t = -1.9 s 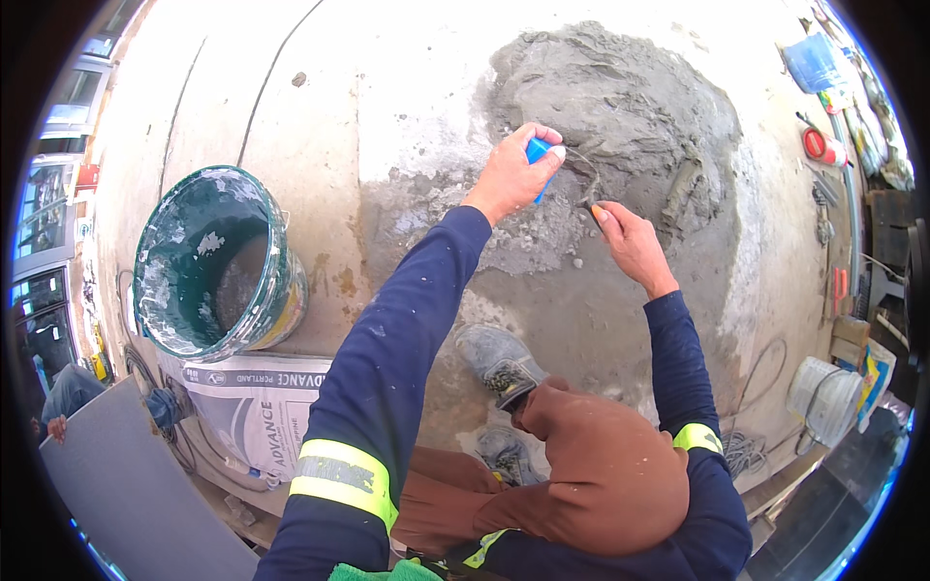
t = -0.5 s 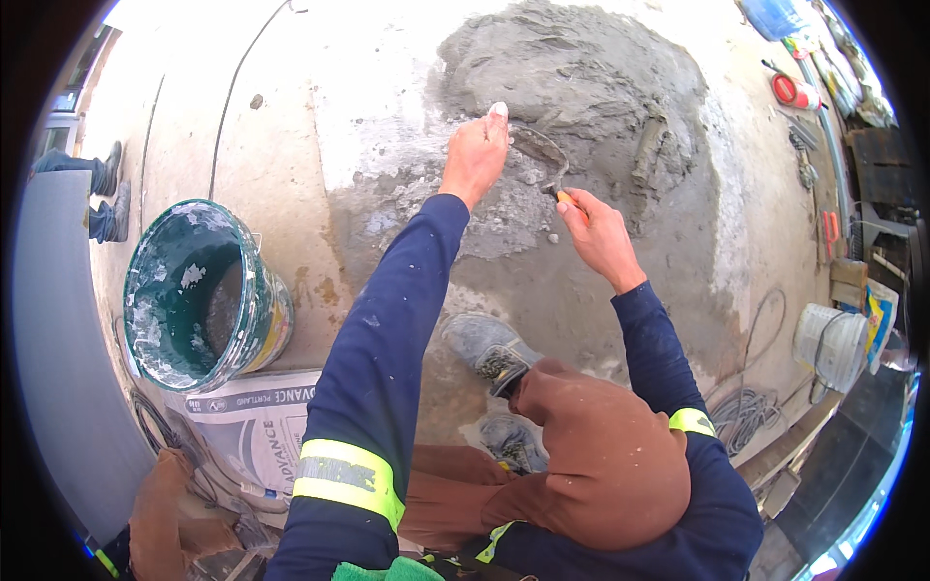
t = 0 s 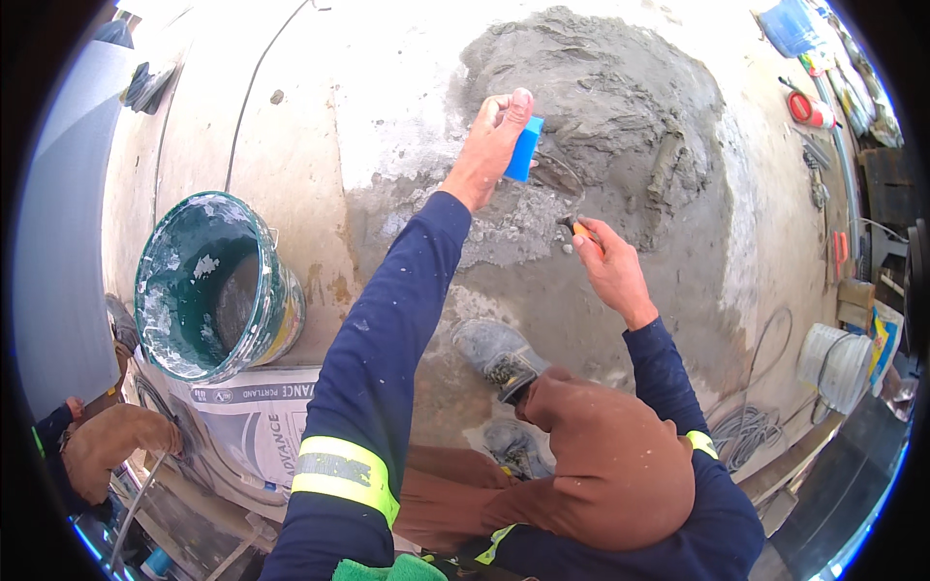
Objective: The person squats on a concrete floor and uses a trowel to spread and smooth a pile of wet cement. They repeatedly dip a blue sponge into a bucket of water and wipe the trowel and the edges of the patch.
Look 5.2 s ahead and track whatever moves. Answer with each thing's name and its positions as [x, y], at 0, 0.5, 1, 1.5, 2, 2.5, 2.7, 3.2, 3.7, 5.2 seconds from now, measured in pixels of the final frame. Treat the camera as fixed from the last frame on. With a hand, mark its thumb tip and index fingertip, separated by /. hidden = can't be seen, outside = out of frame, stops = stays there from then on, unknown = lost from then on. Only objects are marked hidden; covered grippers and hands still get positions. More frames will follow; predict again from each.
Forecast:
small blue plastic scoop cup: [523, 150] [285, 201] [206, 304] [231, 305] [237, 305] [236, 307] [237, 306] [232, 301] stops
trowel with orange and black handle: [564, 196] [521, 184] [526, 184] [514, 188] [419, 231] [423, 223] [441, 209] [411, 195] [452, 182] [562, 150]
left hand: [523, 92]/[527, 109] [266, 198]/[274, 150] [190, 296]/[170, 267] [254, 301]/[230, 280] [261, 294]/[237, 276] [261, 297]/[238, 279] [261, 299]/[238, 280] [256, 291]/[232, 274] [255, 290]/[232, 272] [249, 287]/[225, 269]
right hand: [579, 239]/[584, 222] [545, 223]/[548, 208] [538, 225]/[547, 216] [524, 224]/[532, 218] [431, 245]/[431, 264] [443, 239]/[434, 256] [461, 221]/[447, 236] [420, 213]/[411, 231] [450, 194]/[447, 208] [585, 197]/[596, 185]

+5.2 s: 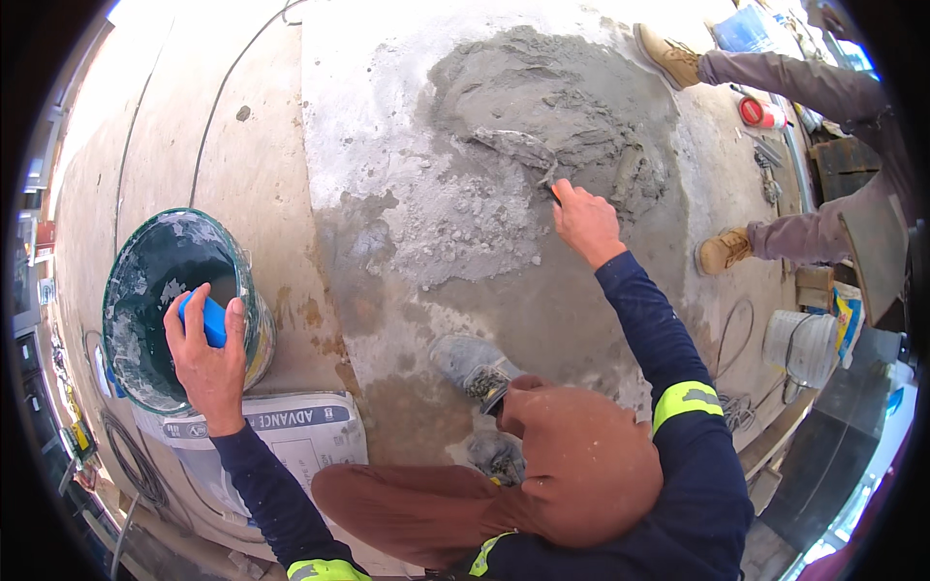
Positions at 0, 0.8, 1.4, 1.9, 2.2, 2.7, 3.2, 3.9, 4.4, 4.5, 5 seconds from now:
small blue plastic scoop cup: [208, 318] [216, 316] [209, 319] [214, 319] [221, 317] [222, 320] [218, 322] [220, 328] [220, 338] [209, 318] [252, 340]
trowel with orange and black handle: [533, 163] [593, 270] [524, 232] [510, 224] [508, 229] [517, 231] [404, 299] [472, 251] [499, 237] [512, 241] [494, 274]
left hand: [231, 305]/[204, 287] [237, 301]/[210, 283] [230, 304]/[203, 288] [235, 307]/[208, 288] [238, 305]/[208, 283] [241, 310]/[212, 289] [240, 305]/[209, 287] [246, 313]/[215, 294] [232, 318]/[212, 298] [226, 306]/[200, 278] [255, 353]/[235, 289]
right hand: [556, 207]/[566, 195] [591, 309]/[603, 307] [526, 284]/[536, 259] [525, 271]/[532, 242] [522, 282]/[528, 253] [539, 290]/[544, 269] [434, 313]/[443, 333] [496, 263]/[487, 282] [536, 254]/[518, 273] [552, 261]/[532, 278] [543, 284]/[532, 304]

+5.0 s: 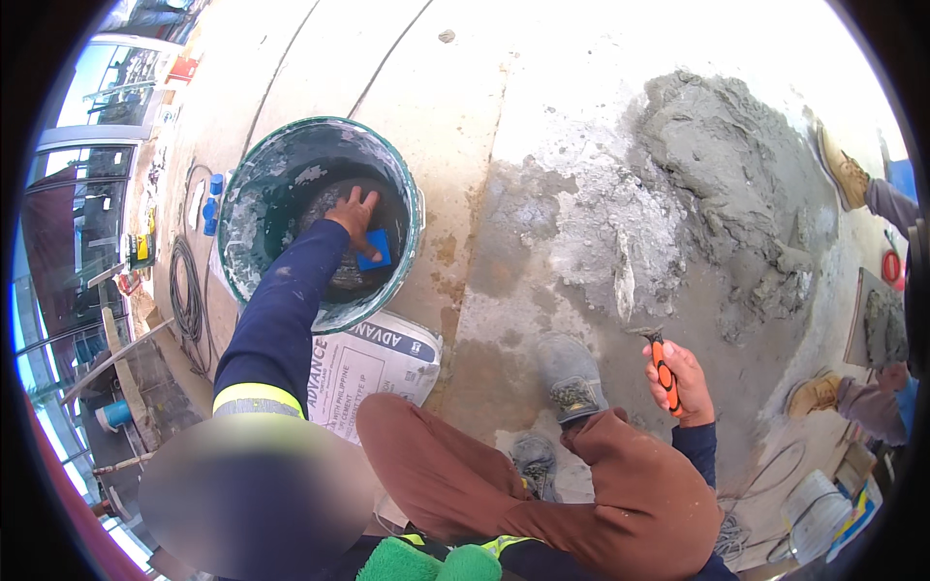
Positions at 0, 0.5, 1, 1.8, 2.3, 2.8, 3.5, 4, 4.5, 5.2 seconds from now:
small blue plastic scoop cup: [373, 250] hidden hidden hidden hidden hidden hidden hidden [377, 234] [379, 223]
trowel with orange and black handle: [632, 308] [634, 298] [636, 300] [651, 267] [673, 290] [670, 280] [673, 282] [671, 278] [694, 293] [686, 287]
left hand: [371, 263]/[375, 196] [371, 238]/[369, 234] [369, 232]/[383, 214] [372, 230]/[384, 208] [387, 244]/[397, 227] [383, 249]/[388, 225] [383, 249]/[393, 229] [385, 247]/[388, 210] [369, 253]/[375, 213] [378, 250]/[377, 210]
right hand: [668, 342]/[648, 352] [663, 333]/[644, 343] [667, 336]/[647, 346] [645, 321]/[659, 304] [668, 338]/[676, 336] [671, 329]/[677, 327] [670, 333]/[680, 327] [668, 333]/[679, 318] [692, 351]/[702, 344] [686, 347]/[696, 325]

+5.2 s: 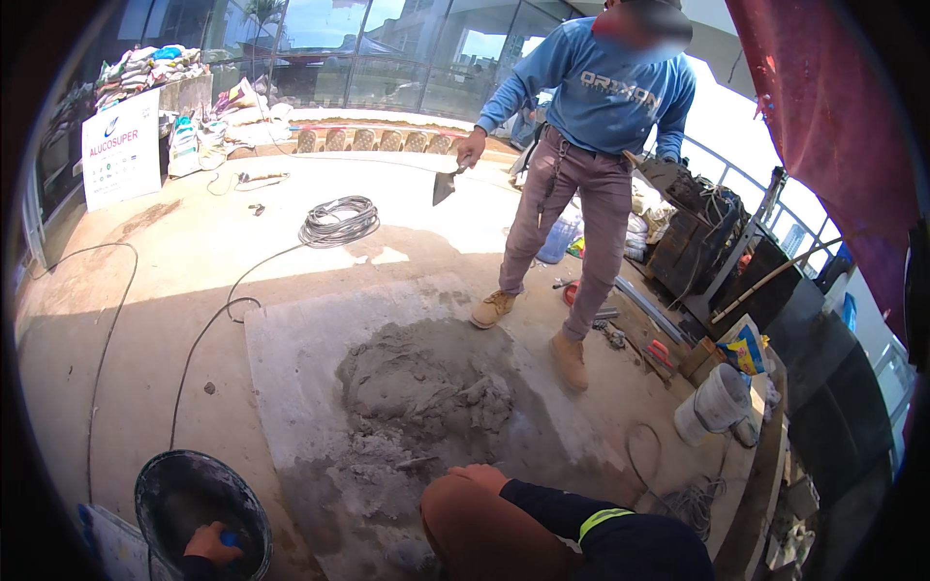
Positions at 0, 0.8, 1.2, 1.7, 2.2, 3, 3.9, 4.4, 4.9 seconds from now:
small blue plastic scoop cup: [228, 539] [210, 528] [201, 514] [208, 493] [197, 483] [304, 465] [409, 429] [422, 434] hidden
trowel with orange and black handle: [421, 465] [429, 458] [428, 454] [437, 454] [427, 451] [434, 467] [422, 472] [434, 488] [446, 492]
left hand: [239, 556]/[220, 531] [224, 536]/[202, 509] [198, 500]/[197, 485] [195, 478]/[204, 470] [185, 468]/[194, 459] [299, 451]/[304, 436] [409, 438]/[415, 428] [429, 432]/[421, 431] [435, 425]/[431, 450]
right hand: [453, 489]/[449, 476] [464, 475]/[459, 460] [463, 475]/[457, 458] [465, 474]/[462, 459] [457, 472]/[454, 458] [464, 489]/[457, 475] [441, 489]/[436, 478] [454, 496]/[450, 484] [453, 498]/[449, 487]

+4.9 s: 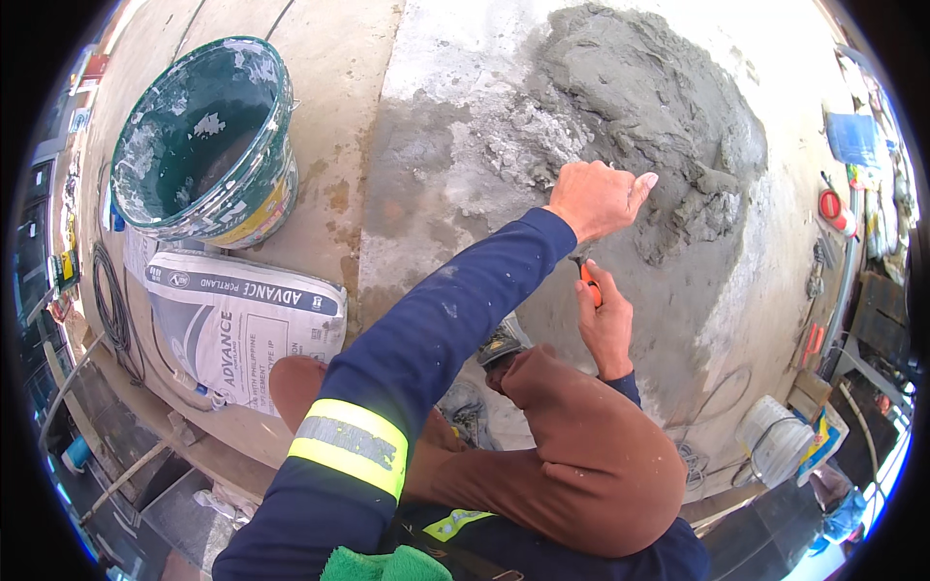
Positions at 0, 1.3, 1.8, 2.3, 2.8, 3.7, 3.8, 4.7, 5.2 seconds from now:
small blue plastic scoop cup: hidden [210, 141] [216, 181] [235, 205] [245, 231] [261, 245] [269, 196] hidden hidden
trowel with orange and black handle: [581, 264] [573, 170] [590, 156] [600, 169] [608, 141] [590, 152] [588, 145] [595, 152] [595, 153]
left hand: [655, 184]/[615, 204] [244, 134]/[232, 95] [256, 178]/[223, 131] [257, 209]/[248, 171] [261, 233]/[263, 206] [285, 243]/[273, 215] [291, 224]/[276, 185] [287, 197]/[293, 189] [291, 213]/[292, 204]
right hand: [582, 279]/[589, 261] [589, 216]/[593, 201] [608, 205]/[609, 193] [607, 210]/[611, 193] [611, 188]/[617, 175] [602, 194]/[604, 182] [603, 194]/[606, 182] [607, 198]/[612, 187] [605, 199]/[610, 190]

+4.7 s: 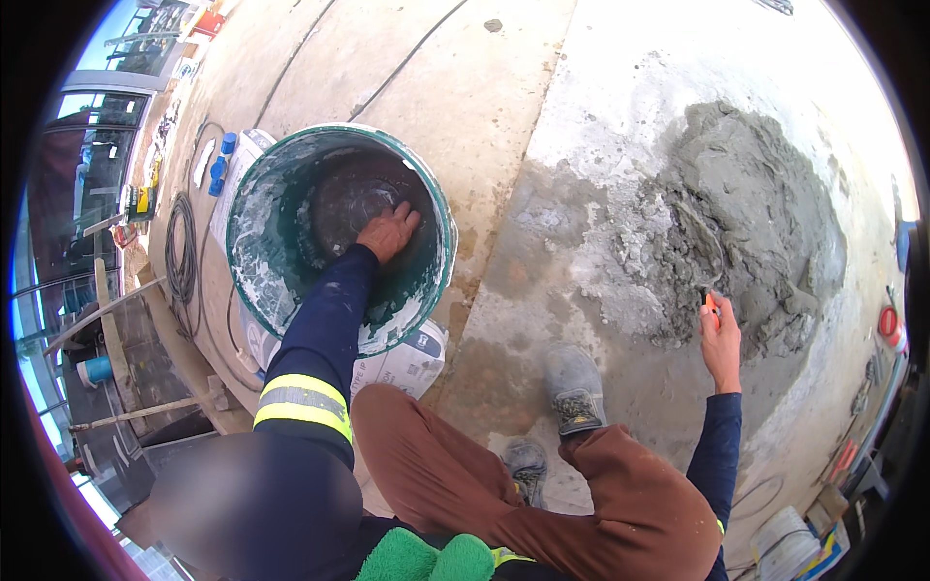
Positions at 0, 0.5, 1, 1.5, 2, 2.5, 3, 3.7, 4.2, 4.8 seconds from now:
small blue plastic scoop cup: hidden hidden hidden hidden [349, 236] [352, 231] [367, 232] [379, 233] [643, 304] [728, 325]
trowel with orange and black handle: [706, 257] [706, 260] [707, 264] [708, 275] [719, 350] [689, 319] [696, 298] [692, 315] [672, 290] [672, 311]
left hand: [404, 227]/[411, 219] [405, 241]/[406, 231] [404, 248]/[418, 220] [393, 240]/[405, 212] [364, 230]/[367, 207] [358, 216]/[359, 180] [360, 206]/[378, 174] [362, 210]/[383, 176] [669, 322]/[671, 257] [732, 352]/[757, 299]
right hand: [707, 306]/[712, 294] [705, 308]/[710, 297] [703, 308]/[708, 297] [708, 319]/[707, 312] [713, 389]/[709, 381] [685, 358]/[678, 355] [680, 342]/[695, 326] [679, 366]/[694, 348] [661, 340]/[672, 322] [672, 327]/[686, 323]

